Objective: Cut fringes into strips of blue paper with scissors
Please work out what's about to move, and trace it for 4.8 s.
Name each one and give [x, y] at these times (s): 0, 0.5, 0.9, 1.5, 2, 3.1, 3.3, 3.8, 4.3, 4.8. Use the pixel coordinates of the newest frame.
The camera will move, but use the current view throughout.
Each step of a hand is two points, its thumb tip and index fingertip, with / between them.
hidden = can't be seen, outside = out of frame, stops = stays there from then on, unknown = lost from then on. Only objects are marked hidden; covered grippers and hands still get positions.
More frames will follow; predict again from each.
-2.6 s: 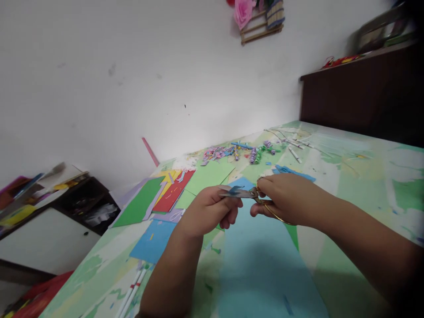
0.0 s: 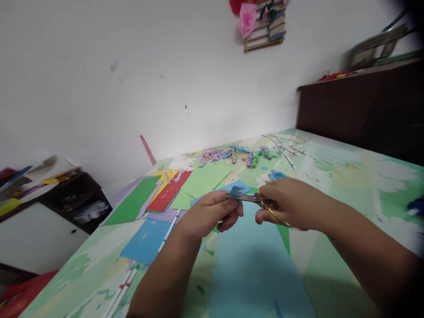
left hand: [240, 200]/[239, 215] [235, 190]/[237, 204] [242, 194]/[242, 212] [241, 196]/[237, 217] [237, 194]/[243, 206] [235, 194]/[239, 205] [234, 191]/[240, 202] [235, 194]/[240, 204] [237, 192]/[238, 204] [238, 192]/[242, 205]
right hand: [250, 218]/[273, 211] [252, 219]/[269, 205] [250, 222]/[270, 208] [250, 221]/[270, 204] [246, 219]/[264, 207] [247, 216]/[271, 206] stops

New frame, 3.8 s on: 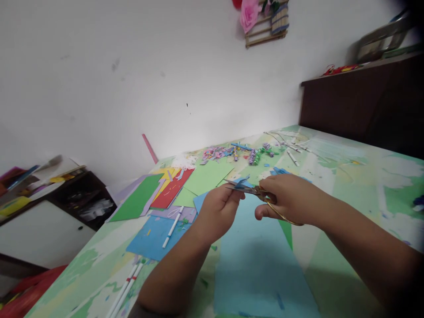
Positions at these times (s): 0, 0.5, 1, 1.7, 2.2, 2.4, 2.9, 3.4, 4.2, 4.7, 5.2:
gold-handled scissors: [257, 192] [258, 191] [257, 191] [258, 192] [257, 193] [257, 194] [256, 190] [256, 190] [257, 187] [260, 183] [259, 190]
small blue paper strip: [240, 185] [236, 181] [239, 184] [240, 184] [239, 184] [240, 185] [232, 179] [238, 182] [210, 168] [222, 170] [238, 180]
left hand: [238, 190]/[242, 200] [240, 187]/[241, 199] [241, 188]/[245, 201] [242, 190]/[248, 198] [239, 193]/[244, 202] [241, 195]/[242, 204] [235, 187]/[235, 198] [238, 188]/[244, 196] [218, 173]/[218, 177] [228, 175]/[233, 183] [239, 187]/[244, 197]
right hand: [249, 214]/[271, 201] [253, 215]/[271, 200] [251, 214]/[271, 201] [252, 217]/[271, 202] [251, 217]/[271, 203] [251, 219]/[273, 204] [250, 214]/[268, 200] [248, 211]/[267, 201] [252, 203]/[267, 195] [253, 197]/[270, 194] [254, 209]/[271, 203]

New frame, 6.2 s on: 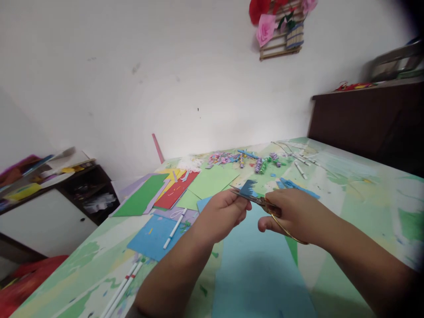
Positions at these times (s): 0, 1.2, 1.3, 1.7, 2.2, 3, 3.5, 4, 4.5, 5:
left hand: [246, 197]/[246, 210] [245, 202]/[250, 210] [243, 201]/[248, 209] [246, 201]/[249, 212] [248, 197]/[252, 209] [249, 200]/[250, 212] [249, 198]/[250, 212] [244, 191]/[245, 197] [242, 190]/[241, 200] [241, 189]/[241, 194]
right hand: [251, 226]/[278, 217] [253, 222]/[278, 217] [254, 222]/[278, 217] [254, 221]/[274, 217] [254, 225]/[270, 214] [255, 220]/[272, 216] [251, 219]/[271, 217] [250, 213]/[273, 214] [250, 212]/[275, 216] [252, 218]/[270, 212]

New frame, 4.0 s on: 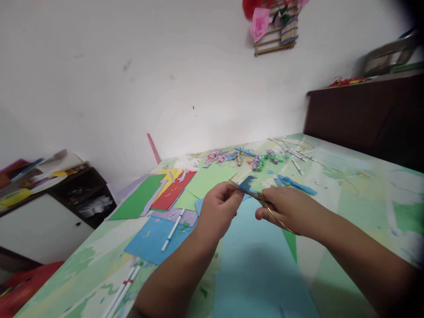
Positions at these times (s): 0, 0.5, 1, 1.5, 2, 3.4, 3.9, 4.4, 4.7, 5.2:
gold-handled scissors: [260, 198] [259, 199] [259, 198] [260, 198] [261, 200] [282, 169] [279, 172] [278, 171] [276, 174] [285, 170]
small blue paper strip: [245, 185] [244, 183] [244, 182] [247, 183] [247, 187] [254, 189] [250, 187] [249, 184] [247, 186] [244, 179]
left hand: [242, 190]/[243, 197] [241, 189]/[239, 199] [239, 188]/[239, 193] [242, 191]/[243, 195] [242, 190]/[239, 197] [253, 196]/[252, 204] [246, 187]/[250, 194] [246, 188]/[248, 193] [248, 189]/[251, 191] [243, 186]/[242, 193]
right hand: [249, 212]/[272, 212] [249, 211]/[274, 214] [251, 217]/[269, 210] [251, 219]/[273, 213] [251, 220]/[275, 214] [258, 187]/[264, 184] [253, 189]/[261, 185] [255, 188]/[261, 185] [252, 192]/[261, 186] [264, 177]/[268, 186]

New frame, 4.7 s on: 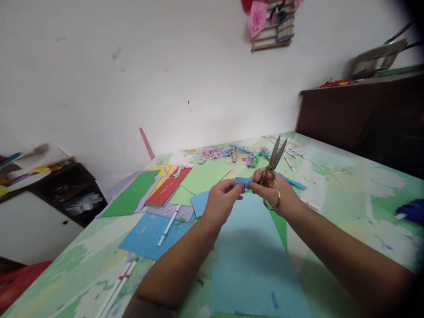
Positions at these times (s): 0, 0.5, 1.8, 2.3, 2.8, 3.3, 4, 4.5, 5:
gold-handled scissors: [270, 170] [279, 167] [260, 168] [293, 161] [296, 162] [277, 166] [304, 147] [291, 167] [257, 187]
long blue paper sheet: [200, 203] [200, 203] [200, 203] [225, 195] [219, 190] [250, 163] [222, 149] [243, 156] [207, 160]
left hand: [244, 185]/[246, 186] [239, 182]/[238, 188] [244, 186]/[241, 192] [218, 196]/[216, 192] [217, 176]/[216, 176] [251, 175]/[246, 172] [195, 159]/[190, 153] [225, 172]/[223, 167] [223, 166]/[227, 173]
right hand: [248, 187]/[256, 182] [259, 173]/[263, 182] [242, 180]/[248, 180] [286, 165]/[291, 161] [282, 163]/[290, 171] [261, 178]/[254, 176] [287, 151]/[281, 162] [264, 169]/[262, 177] [244, 185]/[250, 191]

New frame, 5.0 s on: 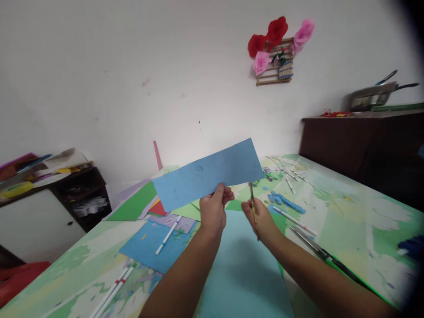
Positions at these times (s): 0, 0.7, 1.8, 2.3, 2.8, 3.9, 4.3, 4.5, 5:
gold-handled scissors: [253, 204] [241, 215] [241, 216] [241, 217] [242, 216] [274, 191] [272, 190] [253, 202] [239, 216]
long blue paper sheet: [209, 175] [203, 177] [219, 178] [220, 179] [219, 178] [231, 174] [229, 158] [203, 147] [226, 153]
left hand: [223, 182]/[226, 188] [223, 184]/[226, 192] [231, 190]/[233, 206] [231, 191]/[236, 206] [231, 192]/[235, 207] [228, 182]/[227, 181] [237, 188]/[237, 190] [217, 179]/[218, 185] [222, 184]/[221, 195]
right hand: [241, 201]/[247, 208] [232, 213]/[234, 223] [231, 216]/[234, 229] [232, 219]/[236, 231] [233, 218]/[239, 232] [252, 193]/[249, 189] [252, 191]/[254, 195] [241, 201]/[248, 209] [230, 216]/[236, 227]

